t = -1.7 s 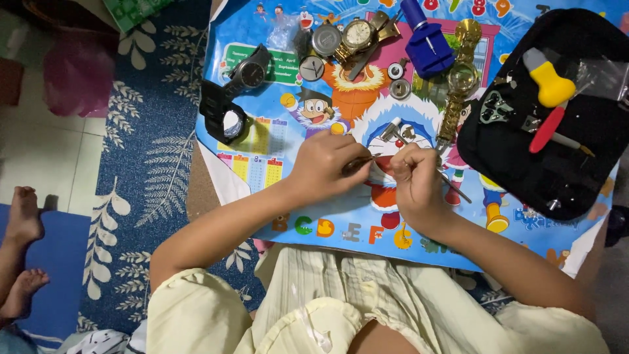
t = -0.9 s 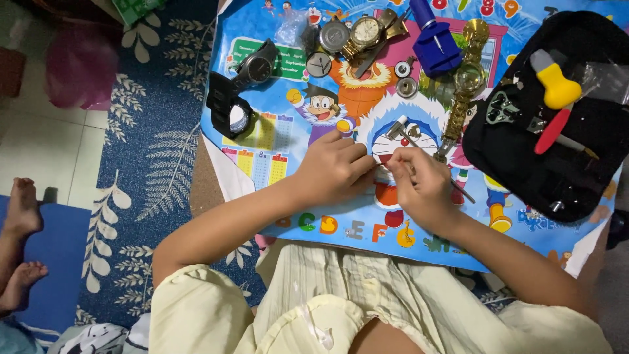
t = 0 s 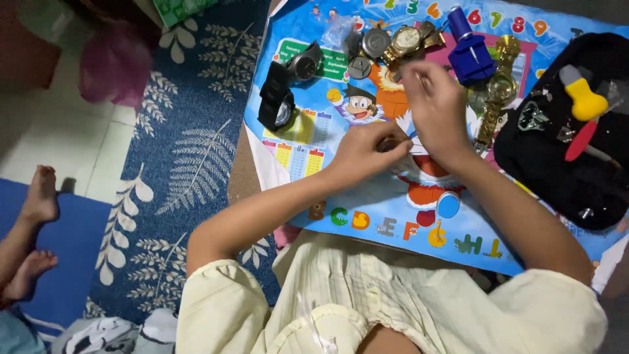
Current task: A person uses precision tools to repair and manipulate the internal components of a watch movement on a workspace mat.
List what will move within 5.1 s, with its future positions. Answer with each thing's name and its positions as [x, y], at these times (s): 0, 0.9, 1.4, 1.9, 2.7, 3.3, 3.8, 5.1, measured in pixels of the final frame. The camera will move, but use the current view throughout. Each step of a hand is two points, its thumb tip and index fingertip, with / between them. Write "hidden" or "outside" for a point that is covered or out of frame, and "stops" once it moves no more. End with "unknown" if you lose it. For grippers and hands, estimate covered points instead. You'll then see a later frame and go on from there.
gold watch case: [387, 145] [393, 144] [388, 140] [403, 160] [402, 167] [402, 169] [397, 163] [390, 147]
left hand: [408, 146]/[401, 147] [391, 130]/[399, 125] [395, 135]/[398, 127] [407, 158]/[407, 145] [412, 171]/[412, 153] [411, 170]/[411, 152] [411, 171]/[411, 153] [406, 147]/[407, 143]
right hand: [405, 81]/[405, 71] [434, 150]/[427, 142] [418, 158]/[417, 150] [433, 167]/[423, 152] [425, 172]/[420, 165] [419, 176]/[424, 168] [417, 178]/[422, 160] [424, 166]/[418, 162]

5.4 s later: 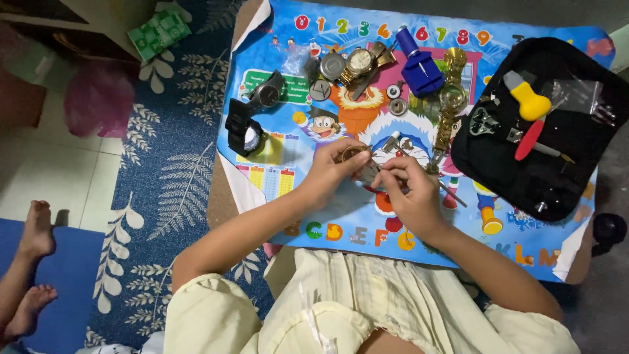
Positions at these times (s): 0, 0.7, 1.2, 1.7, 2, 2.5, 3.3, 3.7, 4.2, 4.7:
gold watch case: [353, 155] [354, 158] [353, 157] [354, 157] [350, 158] [362, 162] [367, 169] [359, 155] stops
left hand: [368, 152]/[369, 153] [367, 152]/[369, 159] [367, 152]/[371, 159] [368, 150]/[371, 156] [368, 151]/[367, 157] [381, 162]/[376, 163] [386, 174]/[380, 171] [379, 157]/[376, 152] [380, 152]/[378, 149] [381, 151]/[376, 153]
right hand: [383, 171]/[382, 170] [376, 171]/[378, 172] [379, 171]/[380, 173] [381, 170]/[379, 172] [379, 170]/[376, 171] [378, 175]/[371, 178] [380, 175]/[381, 178] [377, 170]/[381, 168] [379, 165]/[383, 171] [385, 160]/[391, 181]

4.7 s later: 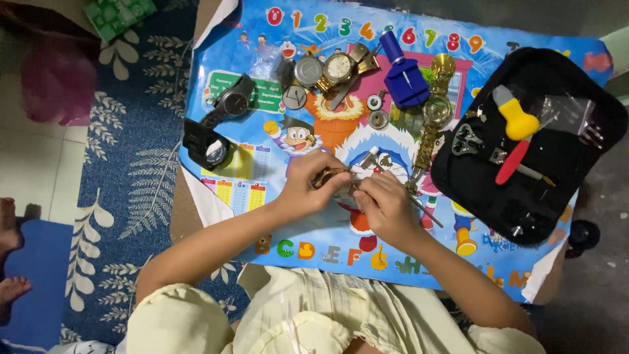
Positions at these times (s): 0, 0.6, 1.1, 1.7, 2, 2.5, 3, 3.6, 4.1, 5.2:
gold watch case: [330, 177] [329, 186] [338, 179] [343, 187] [338, 185] [341, 183] [327, 172] [344, 199] [346, 208] [351, 198]
left hand: [352, 175]/[347, 175] [353, 183]/[347, 190] [355, 180]/[352, 182] [357, 189]/[352, 193] [354, 192]/[350, 199] [354, 192]/[349, 203] [344, 179]/[337, 190] [352, 208]/[348, 201] [355, 220]/[345, 210] [357, 215]/[349, 200]
right hand: [355, 187]/[363, 206] [352, 199]/[355, 223] [359, 189]/[352, 206] [360, 189]/[354, 204] [358, 200]/[355, 216] [358, 202]/[355, 217] [380, 197]/[377, 219] [358, 198]/[382, 215] [375, 192]/[396, 209] [363, 193]/[389, 214]

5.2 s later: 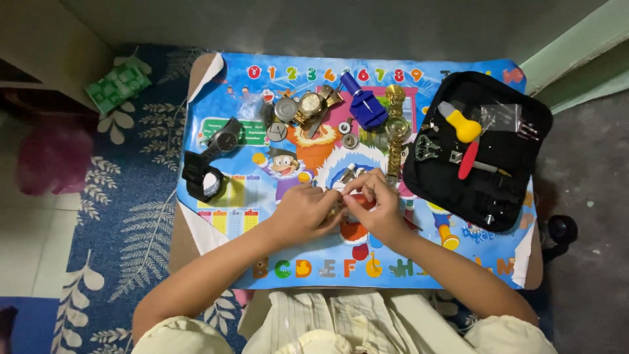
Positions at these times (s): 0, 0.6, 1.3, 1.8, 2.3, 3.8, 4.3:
left hand: [345, 215]/[336, 204] [337, 204]/[340, 201] [336, 201]/[337, 199] [279, 149]/[279, 148] [283, 145]/[278, 146] [314, 113]/[344, 107] [325, 82]/[333, 75]
right hand: [347, 195]/[372, 208] [346, 196]/[370, 211] [345, 194]/[365, 209] [354, 195]/[368, 203] [361, 188]/[374, 201] [309, 177]/[315, 167] [339, 123]/[344, 120]

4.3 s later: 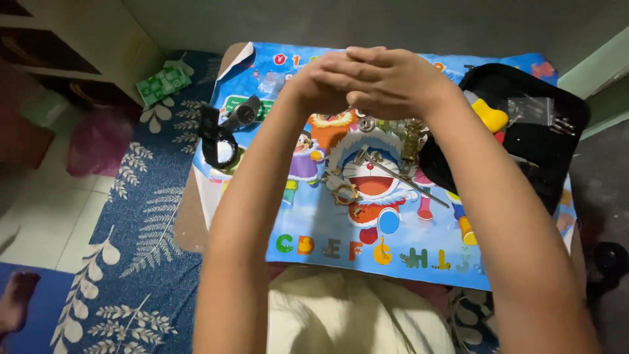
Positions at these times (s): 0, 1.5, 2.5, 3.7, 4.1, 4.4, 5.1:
left hand: [345, 67]/[353, 61] [339, 259]/[339, 255] unknown
right hand: [354, 95]/[358, 90] [377, 207]/[383, 222] [380, 213]/[380, 248] [371, 187]/[382, 192] [361, 192]/[376, 195] [356, 192]/[353, 184] [354, 188]/[347, 181]

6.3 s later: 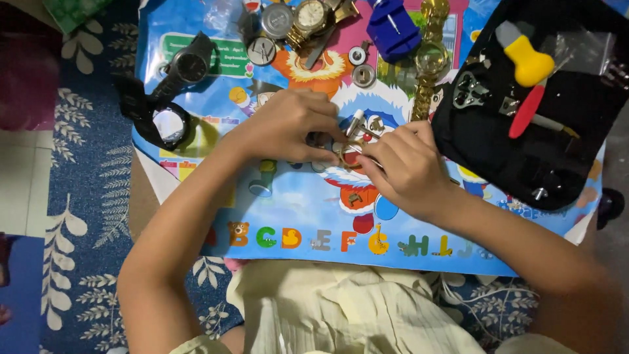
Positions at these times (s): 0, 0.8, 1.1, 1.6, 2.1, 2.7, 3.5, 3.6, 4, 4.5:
thin metal pin tool: hidden hidden hidden hidden hidden hidden [366, 160] [371, 164] [376, 168] [362, 163]
left hand: [341, 163]/[335, 142] [340, 164]/[338, 137] [341, 164]/[343, 137] [342, 164]/[342, 137] [355, 167]/[346, 142] [345, 158]/[342, 147] [350, 156]/[347, 145] [350, 156]/[346, 145] [339, 165]/[355, 144] [346, 166]/[348, 149]
right hand: [355, 153]/[362, 153] [353, 153]/[359, 155] [354, 150]/[361, 154] [356, 146]/[360, 146] [359, 139]/[366, 147] [356, 141]/[362, 153] [351, 160]/[357, 150] [352, 166]/[359, 143] [382, 181]/[392, 160] [375, 167]/[381, 174]

